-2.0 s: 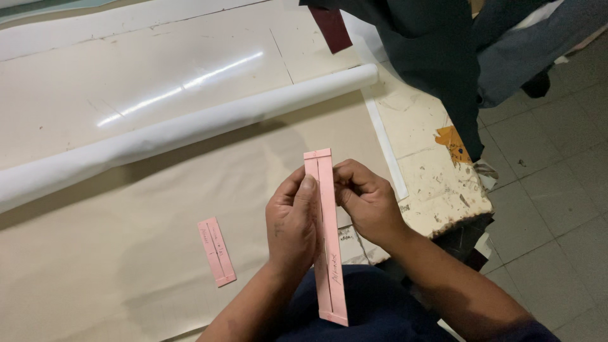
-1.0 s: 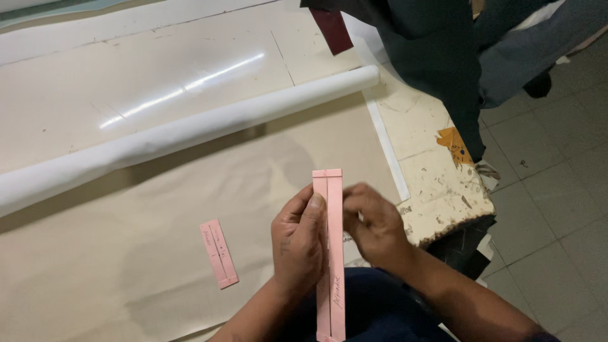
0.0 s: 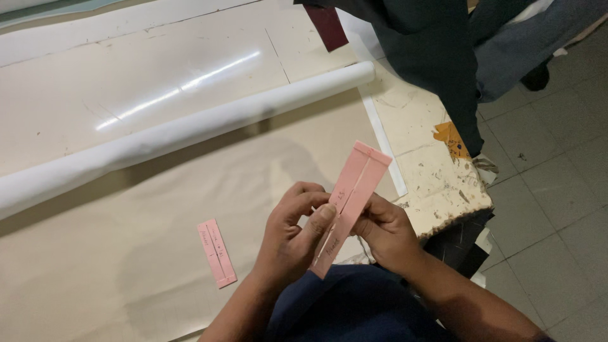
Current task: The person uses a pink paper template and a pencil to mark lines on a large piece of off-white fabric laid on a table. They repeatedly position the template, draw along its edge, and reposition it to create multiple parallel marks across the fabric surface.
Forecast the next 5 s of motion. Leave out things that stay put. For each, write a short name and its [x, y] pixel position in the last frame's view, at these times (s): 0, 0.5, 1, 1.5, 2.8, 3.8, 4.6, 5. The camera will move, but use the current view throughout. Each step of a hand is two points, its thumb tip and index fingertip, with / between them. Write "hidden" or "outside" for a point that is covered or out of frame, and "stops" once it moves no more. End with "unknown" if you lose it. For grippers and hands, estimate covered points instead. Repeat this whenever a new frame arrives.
long pink paper template: [350, 207] [346, 235] [324, 237] [326, 213] [321, 201] [321, 198] [313, 190] [311, 188]
left hand: [331, 209]/[339, 198] [337, 229]/[340, 195] [317, 213]/[333, 207] [321, 220]/[334, 205] [308, 200]/[308, 173] [308, 199]/[311, 175] [299, 189]/[303, 166] [300, 190]/[303, 166]
right hand: [350, 218]/[340, 205] [364, 211]/[356, 210] [356, 207]/[350, 196] [339, 237]/[329, 238] [332, 212]/[331, 208] [331, 216]/[333, 214] [325, 244]/[327, 241] [325, 247]/[328, 246]

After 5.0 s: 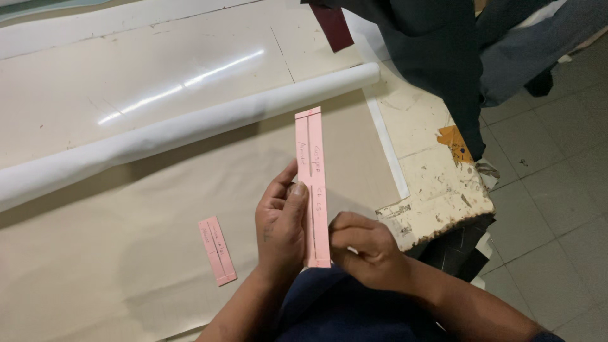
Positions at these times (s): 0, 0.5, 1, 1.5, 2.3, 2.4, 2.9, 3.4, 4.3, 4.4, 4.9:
long pink paper template: [313, 188] [322, 196] [331, 202] [329, 185] [335, 198] [334, 199] [319, 186] [334, 204] [335, 234] [329, 230] [336, 247]
left hand: [303, 190]/[306, 166] [309, 195]/[312, 170] [317, 203]/[318, 176] [310, 197]/[317, 180] [326, 205]/[332, 186] [324, 205]/[334, 188] [309, 190]/[319, 172] [321, 206]/[330, 190] [323, 195]/[322, 163] [317, 194]/[318, 165] [326, 206]/[331, 179]
right hand: [326, 248]/[329, 246] [329, 227]/[331, 224] [333, 213]/[333, 209] [334, 244]/[334, 243] [344, 207]/[340, 204] [342, 209]/[339, 206] [331, 247]/[336, 249] [338, 216]/[341, 215] [346, 207]/[340, 203] [343, 208]/[339, 204] [345, 186]/[344, 185]

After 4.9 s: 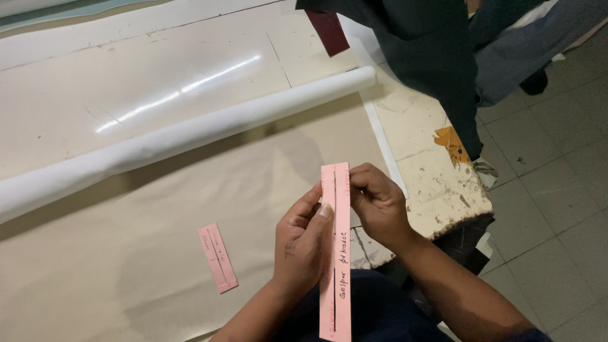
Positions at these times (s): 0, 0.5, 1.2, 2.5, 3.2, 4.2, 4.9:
long pink paper template: [336, 251] [334, 250] [333, 252] [337, 242] [319, 184] [334, 196] [316, 195]
thin marking pencil: hidden hidden hidden hidden [367, 256] hidden [372, 201]
left hand: [326, 210]/[330, 183] [325, 207]/[332, 183] [324, 211]/[332, 187] [323, 204]/[310, 181] [332, 214]/[334, 196] [324, 212]/[331, 187] [319, 213]/[302, 186]
right hand: [344, 190]/[343, 188] [343, 203]/[342, 199] [343, 196]/[344, 193] [341, 211]/[332, 203] [350, 218]/[343, 215] [340, 230]/[342, 229] [370, 204]/[368, 197]

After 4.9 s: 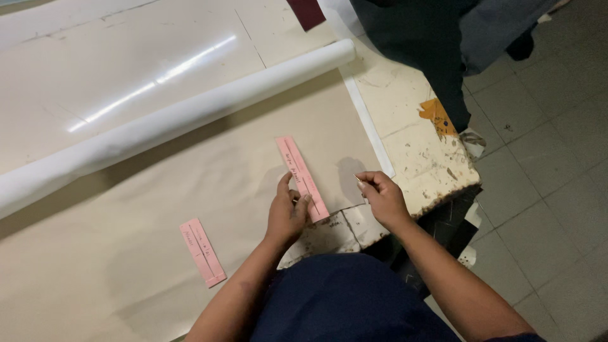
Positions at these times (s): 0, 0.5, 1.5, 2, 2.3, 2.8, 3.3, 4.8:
long pink paper template: [303, 180] [318, 170] [320, 167] stops
thin marking pencil: [360, 181] [368, 193] [360, 200] [353, 210] [353, 210] [356, 210] [373, 194] [391, 177]
left hand: [307, 198]/[288, 171] [330, 207]/[312, 167] [331, 205]/[314, 165] [332, 205]/[315, 166] [333, 206]/[316, 166] [333, 204]/[315, 165] [334, 205]/[314, 167] [330, 212]/[311, 182]
right hand: [359, 184]/[356, 177] [362, 195]/[363, 188] [353, 203]/[354, 193] [343, 214]/[346, 196] [344, 214]/[347, 197] [348, 218]/[348, 199] [377, 198]/[372, 188] [393, 181]/[389, 173]

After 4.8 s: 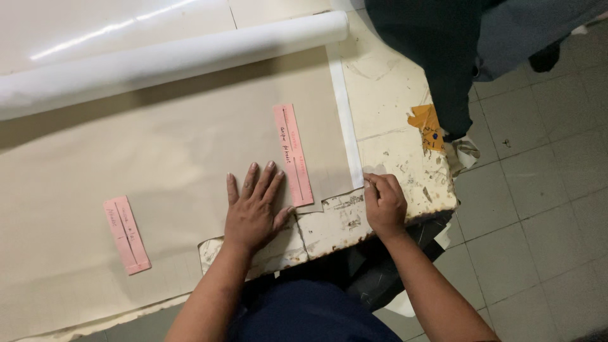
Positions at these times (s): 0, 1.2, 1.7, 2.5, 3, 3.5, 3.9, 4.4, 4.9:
thin marking pencil: [367, 181] [313, 157] [315, 135] [318, 159] [315, 160] [341, 157] [356, 162] [348, 186] [330, 194]
left hand: [292, 207]/[279, 171] [295, 200]/[279, 164] [288, 193]/[278, 156] [296, 198]/[287, 160] stops
right hand: [368, 185]/[366, 176] [305, 157]/[305, 152] [306, 139]/[310, 132] [310, 170]/[307, 149] [308, 172]/[304, 152] [336, 161]/[332, 150] [358, 168]/[356, 156] [337, 192]/[339, 163] [326, 200]/[322, 182]

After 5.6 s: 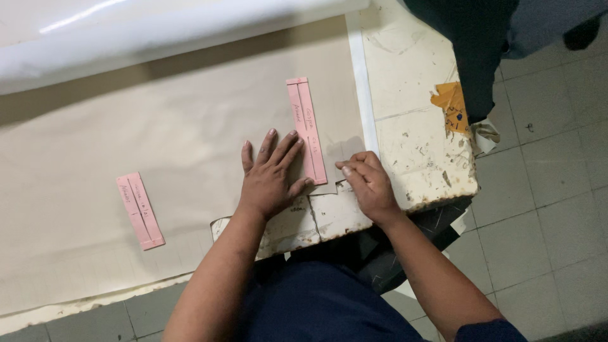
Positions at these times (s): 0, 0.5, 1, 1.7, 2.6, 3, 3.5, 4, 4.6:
thin marking pencil: [345, 168] [337, 175] [343, 173] [342, 172] [339, 173] [331, 171] hidden hidden [350, 155]
left hand: [310, 181]/[299, 141] [309, 178]/[300, 141] [309, 177]/[301, 141] [289, 164]/[303, 142] [301, 231]/[308, 206] [291, 230]/[294, 205] [224, 231]/[203, 211] [131, 245]/[93, 243] [292, 186]/[286, 153]
right hand: [345, 169]/[337, 161] [340, 178]/[334, 173] [347, 174]/[339, 171] [348, 173]/[340, 174] [327, 178]/[328, 156] [315, 188]/[329, 161] [324, 174]/[333, 171] [327, 171]/[338, 172] [353, 161]/[354, 155]

